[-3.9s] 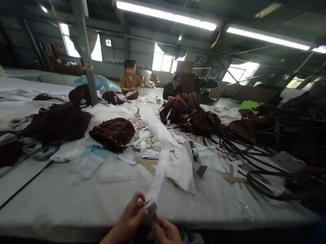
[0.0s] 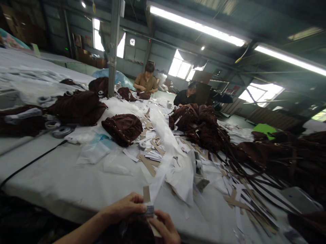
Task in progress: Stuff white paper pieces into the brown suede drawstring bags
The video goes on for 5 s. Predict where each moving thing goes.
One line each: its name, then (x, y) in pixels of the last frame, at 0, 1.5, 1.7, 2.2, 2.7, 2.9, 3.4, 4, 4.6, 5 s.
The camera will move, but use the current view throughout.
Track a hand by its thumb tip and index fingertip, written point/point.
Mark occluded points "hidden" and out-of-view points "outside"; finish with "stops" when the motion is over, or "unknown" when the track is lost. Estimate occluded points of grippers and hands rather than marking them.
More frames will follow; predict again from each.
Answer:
white-wrapped rolled bag strap: (148, 209) (147, 207) (149, 200) (148, 203) (147, 205) (149, 204) (147, 200) (145, 198) (146, 196) (148, 198)
left hand: (147, 206)/(146, 211) (163, 222)/(160, 223) (149, 212)/(149, 213) (150, 211)/(152, 213) (147, 194)/(147, 205) (149, 192)/(147, 206) (149, 197)/(150, 208) (149, 202)/(151, 199) (150, 196)/(152, 195) (152, 196)/(153, 201)
right hand: (154, 225)/(150, 218) (144, 216)/(154, 201) (151, 208)/(149, 201) (154, 213)/(148, 203) (153, 213)/(148, 204) (152, 212)/(149, 204) (146, 219)/(147, 203) (140, 215)/(147, 200) (145, 201)/(146, 198) (151, 197)/(147, 188)

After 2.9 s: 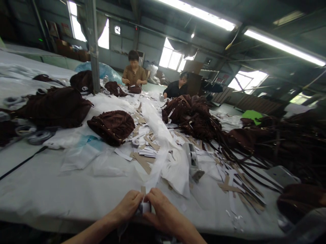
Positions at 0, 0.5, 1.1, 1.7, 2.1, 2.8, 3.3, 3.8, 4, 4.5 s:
white-wrapped rolled bag strap: (145, 205) (143, 200) (140, 199) (141, 197) (143, 198) (141, 202) (144, 194) (146, 191) (147, 191) (142, 196)
left hand: (145, 192)/(143, 206) (145, 197)/(146, 207) (144, 204)/(147, 198) (144, 196)/(148, 194) (147, 197)/(149, 201) (143, 195)/(145, 205) (145, 189)/(143, 195) (148, 188)/(145, 196) (148, 190)/(145, 197) (144, 187)/(140, 196)
right hand: (149, 213)/(144, 205) (142, 221)/(143, 204) (136, 218)/(142, 201) (140, 201)/(141, 198) (147, 197)/(142, 188) (149, 199)/(144, 201) (151, 194)/(150, 203) (148, 199)/(145, 206) (149, 193)/(147, 204) (144, 189)/(144, 208)

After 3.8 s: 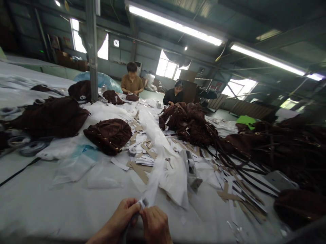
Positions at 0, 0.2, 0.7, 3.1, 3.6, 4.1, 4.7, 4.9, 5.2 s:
white-wrapped rolled bag strap: (143, 204) (143, 204) (138, 209) hidden hidden (134, 203) (133, 202) (133, 203) (131, 204)
right hand: (144, 213)/(141, 220) (145, 206)/(144, 219) (140, 202)/(140, 223) (162, 196)/(157, 205) (197, 172)/(197, 179) (203, 181)/(201, 189) (178, 201)/(177, 203) (135, 208)/(135, 217) (134, 199)/(136, 214)

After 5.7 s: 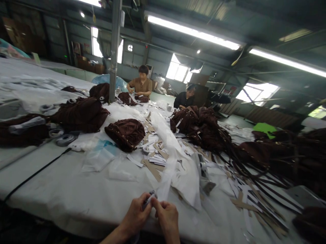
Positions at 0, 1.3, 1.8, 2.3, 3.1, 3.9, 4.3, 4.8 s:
white-wrapped rolled bag strap: (149, 199) (150, 192) (150, 203) (153, 240) (117, 182) (121, 170) stops
brown suede drawstring bag: hidden outside outside outside outside (147, 230) (150, 226) (145, 218)
left hand: (153, 201)/(154, 203) (149, 191)/(149, 191) (146, 196)/(150, 198) (154, 238)/(151, 218) (127, 169)/(124, 168) (154, 205)/(150, 218) (156, 203)/(155, 209) (150, 201)/(149, 205)
right hand: (154, 196)/(156, 212) (160, 193)/(156, 197) outside outside (182, 191)/(180, 188) (151, 222)/(146, 226) unknown

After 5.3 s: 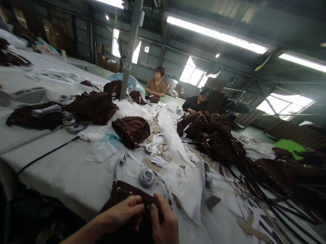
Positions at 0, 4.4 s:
brown suede drawstring bag: (135, 211) (131, 218)
left hand: (147, 206)/(144, 209) (115, 210)/(118, 192)

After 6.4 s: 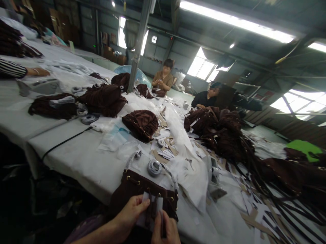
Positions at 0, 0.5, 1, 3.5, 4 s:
white paper piece: (153, 205) (150, 205) (144, 209) (139, 205) (141, 206)
left hand: (154, 199)/(155, 204) (152, 202)/(152, 208) (149, 196)/(146, 204) (144, 197)/(142, 206) (144, 199)/(143, 207)
right hand: (158, 213)/(159, 209) (146, 215)/(146, 207) unknown

